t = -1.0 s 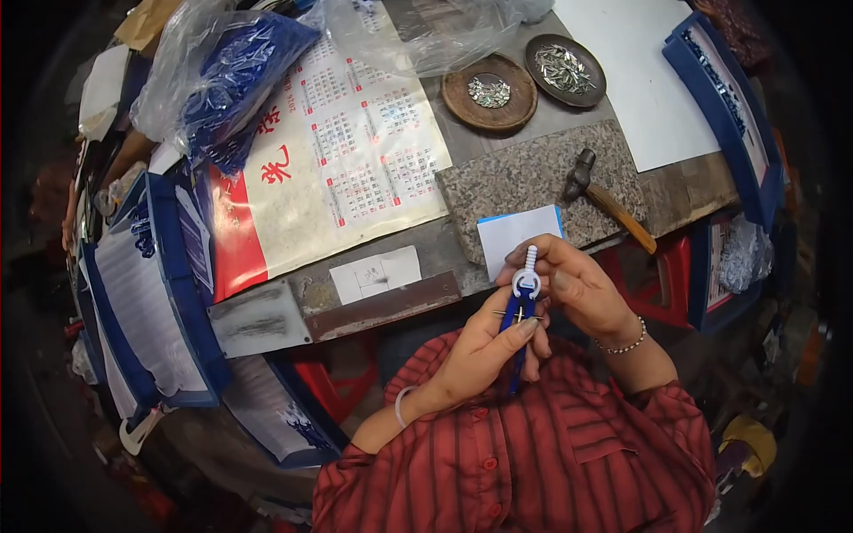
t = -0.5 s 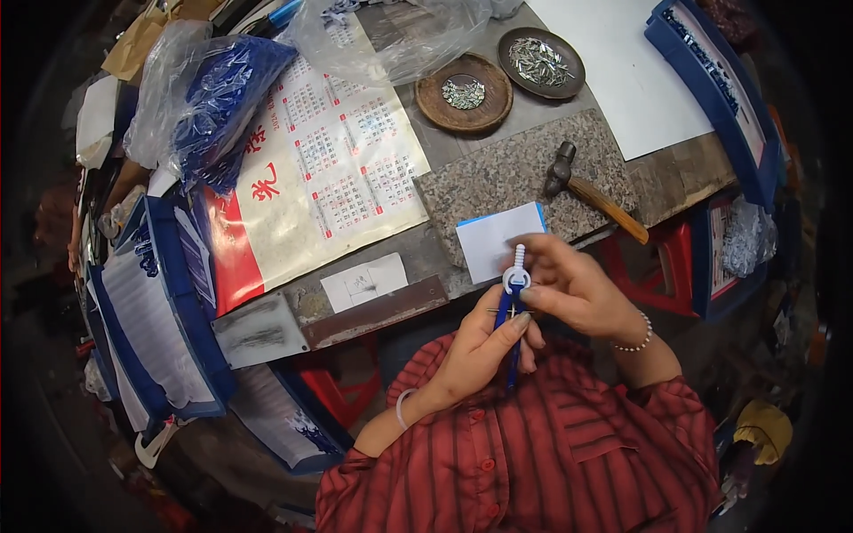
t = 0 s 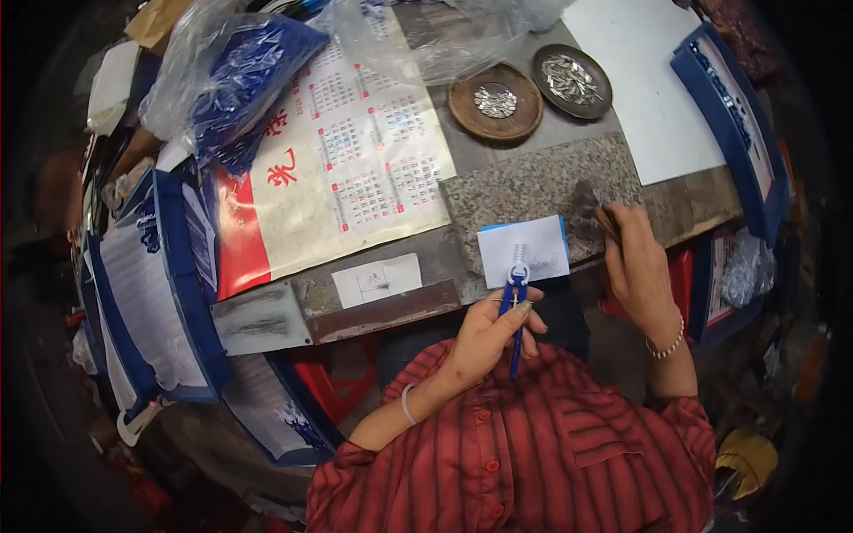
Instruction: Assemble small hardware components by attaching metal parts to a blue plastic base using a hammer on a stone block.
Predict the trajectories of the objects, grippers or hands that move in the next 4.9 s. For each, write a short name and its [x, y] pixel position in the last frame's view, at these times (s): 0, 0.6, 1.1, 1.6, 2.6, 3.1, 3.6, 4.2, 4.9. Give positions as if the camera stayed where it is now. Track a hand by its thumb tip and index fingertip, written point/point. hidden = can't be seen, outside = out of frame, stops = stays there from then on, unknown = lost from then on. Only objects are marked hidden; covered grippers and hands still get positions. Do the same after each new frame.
blue drawing compass with white top: [516, 297] [517, 301] [516, 300] [520, 296] [515, 297] [514, 294] [513, 312] [465, 271] [446, 267]
hammer with wooden handle: [606, 223] [547, 314] [547, 309] [615, 331] [545, 302] [602, 224] [615, 214] stops
left hand: [523, 306]/[537, 296] [527, 306]/[538, 302] [525, 305]/[538, 301] [526, 303]/[539, 300] [525, 306]/[537, 307] [520, 302]/[540, 293] [519, 325]/[530, 323] [480, 281]/[495, 255] [446, 271]/[456, 269]
right hand: [615, 248]/[613, 205] [567, 324]/[550, 279] [577, 322]/[552, 277] [594, 327]/[586, 284] [557, 323]/[546, 273] [615, 245]/[608, 207] [512, 302]/[502, 260] [520, 299]/[516, 247] [472, 332]/[462, 315]

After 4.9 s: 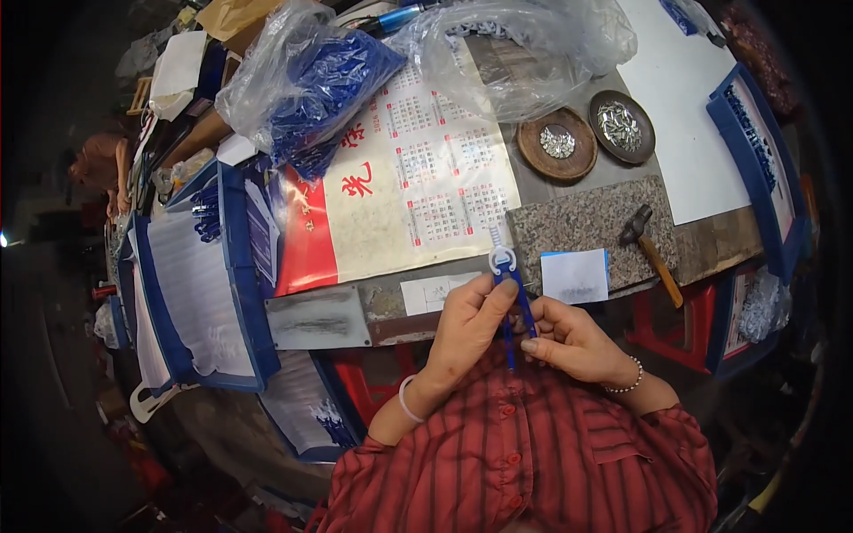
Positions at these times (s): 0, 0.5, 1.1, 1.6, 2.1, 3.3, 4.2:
blue drawing compass with white top: [509, 286] [511, 292] [517, 278] [509, 280] [504, 274] [386, 365] [339, 424]
left hand: [510, 290]/[515, 289] [513, 284]/[512, 300] [520, 311]/[519, 284] [515, 316]/[514, 297] [505, 316]/[503, 298] [387, 381]/[387, 370] [356, 431]/[354, 433]
right hand: [527, 344]/[518, 329] [525, 348]/[516, 337] [526, 336]/[518, 323] [523, 332]/[515, 321] [511, 333]/[504, 318] [433, 389]/[429, 368] [434, 408]/[427, 391]

